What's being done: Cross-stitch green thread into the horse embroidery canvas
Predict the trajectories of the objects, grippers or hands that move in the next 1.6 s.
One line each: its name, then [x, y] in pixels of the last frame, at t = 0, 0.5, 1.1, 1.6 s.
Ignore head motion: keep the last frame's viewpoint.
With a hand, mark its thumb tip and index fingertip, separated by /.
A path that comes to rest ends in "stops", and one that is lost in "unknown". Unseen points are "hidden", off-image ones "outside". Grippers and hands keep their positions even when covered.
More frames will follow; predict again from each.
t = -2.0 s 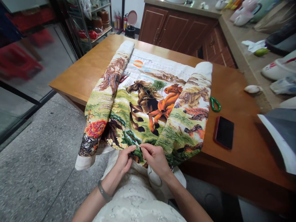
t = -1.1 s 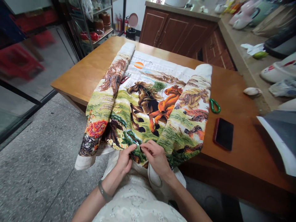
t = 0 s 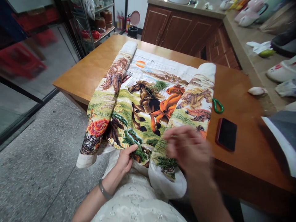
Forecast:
needle with green thread: [157, 144] [185, 143] [139, 146] [140, 145]

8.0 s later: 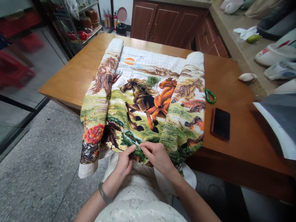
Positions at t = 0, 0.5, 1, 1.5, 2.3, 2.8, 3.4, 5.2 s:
needle with green thread: [139, 146] [138, 145] [139, 146] [138, 146] [141, 139] [164, 129] [140, 145] hidden
left hand: [135, 145]/[132, 144] [135, 145]/[132, 145] [135, 143]/[132, 143] [135, 143]/[133, 144] [135, 144]/[131, 139] [135, 144]/[132, 141] [135, 145]/[133, 143] [135, 144]/[132, 138]
right hand: [141, 146]/[136, 150] [141, 146]/[137, 150] [140, 147]/[138, 150] [139, 148]/[138, 150] [146, 132]/[147, 139] [165, 130]/[162, 131] [142, 145]/[138, 149] unknown

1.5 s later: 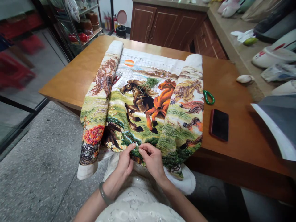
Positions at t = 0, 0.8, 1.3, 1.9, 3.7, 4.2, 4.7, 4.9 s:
needle with green thread: [138, 147] [141, 140] [163, 130] [139, 146] hidden [139, 146] stops
left hand: [135, 144]/[133, 145] [135, 145]/[131, 139] [135, 145]/[132, 142] [135, 145]/[133, 144] [135, 145]/[132, 139] [135, 145]/[132, 143] stops
right hand: [139, 149]/[138, 151] [145, 133]/[146, 139] [164, 131]/[161, 131] [141, 146]/[138, 150] unknown

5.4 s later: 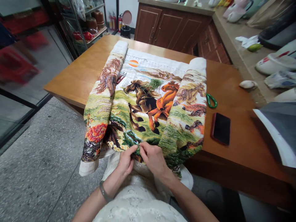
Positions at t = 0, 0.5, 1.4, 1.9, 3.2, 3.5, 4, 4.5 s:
needle with green thread: [139, 145] [140, 145] [139, 145] [139, 144] [186, 137] [140, 145] stops
right hand: [142, 146]/[138, 149] [144, 145]/[139, 147] [143, 143]/[137, 147] [144, 144]/[137, 147] [172, 129]/[170, 136] [142, 147]/[137, 150] stops

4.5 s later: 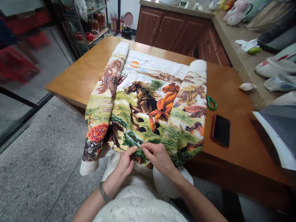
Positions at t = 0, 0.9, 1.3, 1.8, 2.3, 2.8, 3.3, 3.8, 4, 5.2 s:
needle with green thread: [140, 146] [140, 145] [140, 145] [141, 143] [141, 145] [140, 146] [140, 145] [140, 145] [140, 145] [186, 142]
left hand: [136, 146]/[134, 146] [136, 145]/[133, 145] [136, 145]/[133, 144] [137, 146]/[134, 145] [136, 145]/[133, 141] [136, 145]/[132, 145] [136, 145]/[133, 145] [136, 145]/[133, 143] [136, 145]/[134, 145] [136, 145]/[132, 137]

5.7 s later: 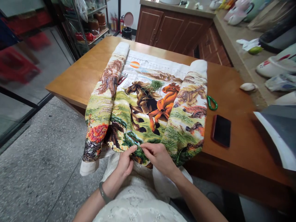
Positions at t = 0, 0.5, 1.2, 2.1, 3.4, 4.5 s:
needle with green thread: [140, 146] [139, 145] [139, 145] [139, 145] [138, 145] [167, 146]
right hand: [142, 147]/[137, 151] [142, 148]/[139, 152] [142, 144]/[137, 148] [141, 144]/[138, 148] [141, 143]/[137, 147] [160, 146]/[158, 147]

